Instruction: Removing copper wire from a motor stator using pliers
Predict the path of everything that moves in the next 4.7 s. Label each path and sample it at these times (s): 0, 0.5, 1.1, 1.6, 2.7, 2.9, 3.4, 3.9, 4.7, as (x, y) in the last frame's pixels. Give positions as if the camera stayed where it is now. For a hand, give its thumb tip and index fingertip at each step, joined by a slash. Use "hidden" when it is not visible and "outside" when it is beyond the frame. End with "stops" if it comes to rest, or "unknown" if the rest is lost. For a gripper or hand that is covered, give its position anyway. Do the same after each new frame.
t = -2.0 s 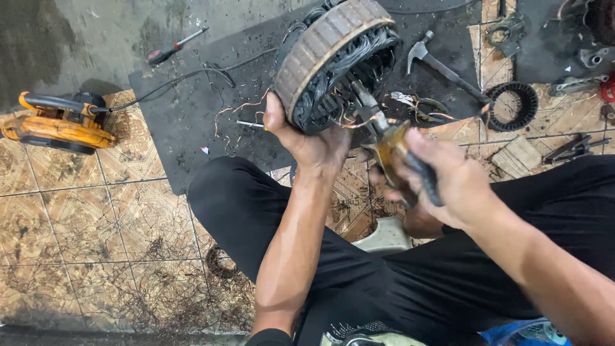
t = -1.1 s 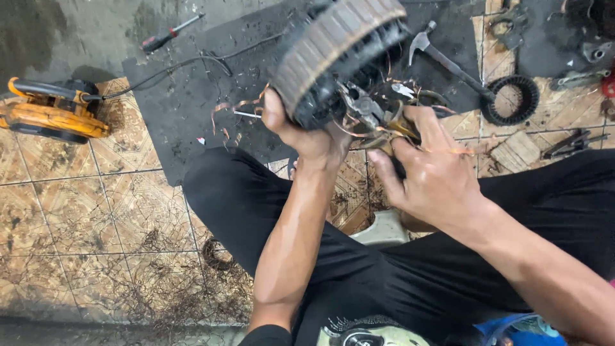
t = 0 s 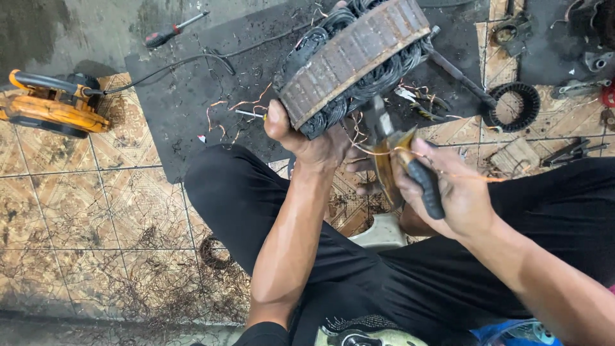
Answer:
motor stator with copper windings: (354, 63) (368, 71) (360, 59) (363, 84) (331, 67) (331, 67) (388, 70) (372, 70) (340, 77)
yellow and black handled pliers: (394, 149) (395, 157) (392, 146) (389, 176) (389, 187) (385, 185) (392, 163) (392, 155) (393, 155)
left hand: (273, 116)/(301, 64) (291, 116)/(329, 45) (277, 93)/(316, 46) (268, 123)/(306, 67) (242, 96)/(292, 40) (244, 102)/(293, 52) (300, 121)/(340, 86) (292, 121)/(338, 95) (278, 111)/(322, 66)
right hand: (410, 154)/(412, 164) (406, 167)/(400, 202) (409, 155)/(392, 174) (405, 188)/(385, 199) (426, 191)/(414, 221) (421, 208)/(411, 201) (432, 152)/(424, 169) (429, 133)/(410, 175) (391, 185)/(405, 203)

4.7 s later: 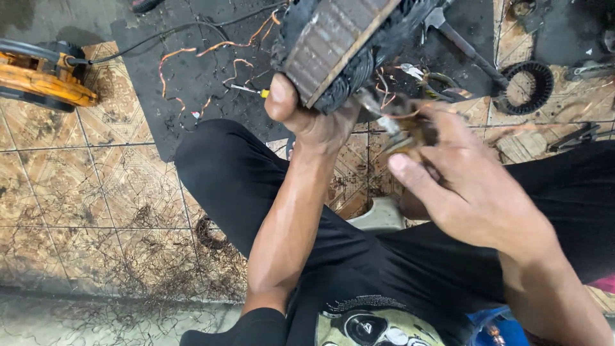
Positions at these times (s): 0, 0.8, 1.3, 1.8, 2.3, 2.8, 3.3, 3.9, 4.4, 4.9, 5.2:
motor stator with copper windings: (346, 43) (376, 33) (380, 21) (365, 23) (369, 17) (369, 10) (379, 17) (375, 21) (394, 28) stops
yellow and black handled pliers: (402, 135) (407, 87) (410, 86) (398, 78) (401, 86) (401, 73) (400, 73) (387, 78) (404, 83) (401, 86) (399, 86)
left hand: (276, 83)/(326, 30) (345, 36)/(375, 25) (338, 26)/(376, 8) (315, 26)/(356, 7) (324, 26)/(355, 13) (320, 22)/(360, 8) (328, 25)/(366, 17) (344, 23)/(367, 1) (339, 36)/(368, 25) (336, 39)/(362, 32) (333, 39)/(359, 34)
right hand: (399, 166)/(413, 187) (393, 118)/(417, 123) (401, 115)/(426, 122) (403, 91)/(400, 92) (409, 100)/(412, 106) (387, 99)/(409, 104) (388, 97)/(410, 100) (381, 96)/(406, 82) (384, 103)/(390, 110) (391, 91)/(389, 94) (397, 86)/(394, 94)

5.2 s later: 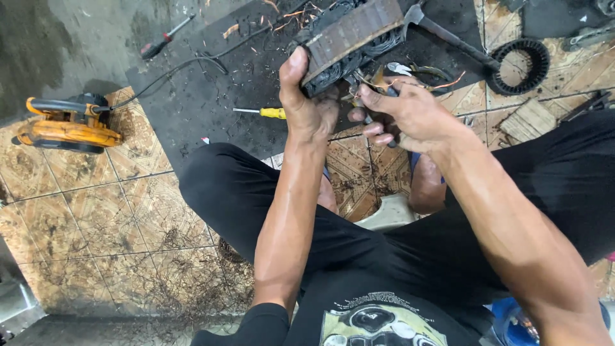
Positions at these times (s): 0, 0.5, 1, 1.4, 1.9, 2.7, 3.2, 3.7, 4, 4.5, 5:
motor stator with copper windings: (351, 42) (353, 47) (357, 44) (347, 46) (347, 44) (338, 43) (352, 39) (356, 39) (349, 40) (317, 44) (309, 43)
yellow and black handled pliers: (369, 88) (367, 95) (372, 86) (356, 90) (361, 86) (389, 67) (396, 78) (395, 80) (384, 81) (407, 131) (409, 123)
left hand: (295, 58)/(319, 50) (301, 58)/(328, 41) (312, 52)/(337, 43) (305, 46)/(330, 33) (305, 41)/(328, 24) (284, 40)/(321, 21) (294, 46)/(330, 18) (307, 42)/(346, 26) (303, 43)/(331, 25) (263, 46)/(294, 17) (251, 51)/(284, 13)
right hand: (366, 89)/(367, 96) (364, 92)/(362, 101) (389, 109)/(385, 84) (364, 110)/(374, 81) (386, 99)/(387, 56) (375, 96)/(391, 106) (377, 109)/(382, 106) (387, 96)/(389, 115) (383, 104)/(381, 107) (417, 159)/(395, 109) (413, 151)/(428, 139)

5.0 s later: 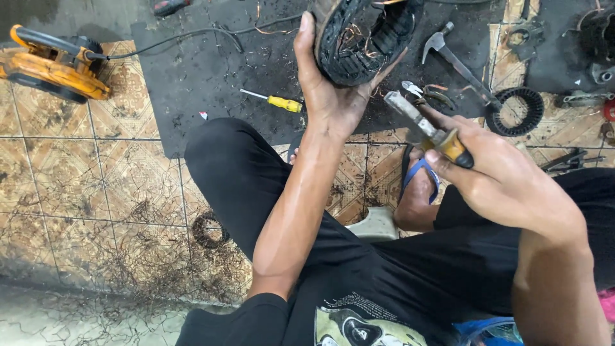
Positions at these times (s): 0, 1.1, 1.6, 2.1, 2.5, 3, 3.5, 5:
motor stator with copper windings: (365, 35) (400, 45) (369, 45) (385, 47) (384, 51) (377, 50) (397, 57) (401, 24)
yellow and black handled pliers: (438, 136) (413, 108) (421, 107) (401, 115) (429, 89) (419, 112) (384, 105) (405, 93)
left hand: (305, 26)/outside (351, 42)/(380, 32) (315, 30)/(360, 15) (331, 33)/(370, 26) (333, 35)/(380, 24) (324, 38)/(370, 19) (361, 54)/(387, 42) (358, 25)/(370, 1)
right hand: (437, 164)/(452, 156) (403, 123)/(403, 130) (419, 129)/(415, 133) (411, 124)/(403, 121) (438, 88)/(404, 85) (420, 140)/(420, 108) (397, 140)/(409, 75) (394, 110)/(404, 83)

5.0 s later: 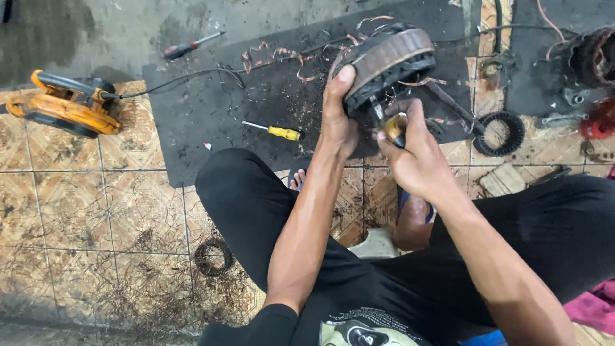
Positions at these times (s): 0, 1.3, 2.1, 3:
motor stator with copper windings: (382, 67) (381, 90) (379, 83) (362, 73)
yellow and black handled pliers: (390, 125) (398, 146) (386, 142) (389, 135)
left hand: (346, 70)/(355, 48) (330, 118)/(336, 56) (327, 95)/(351, 70) (311, 88)/(341, 68)
right hand: (382, 141)/(389, 117) (391, 162)/(410, 154) (383, 155)/(391, 156) (408, 126)/(402, 148)

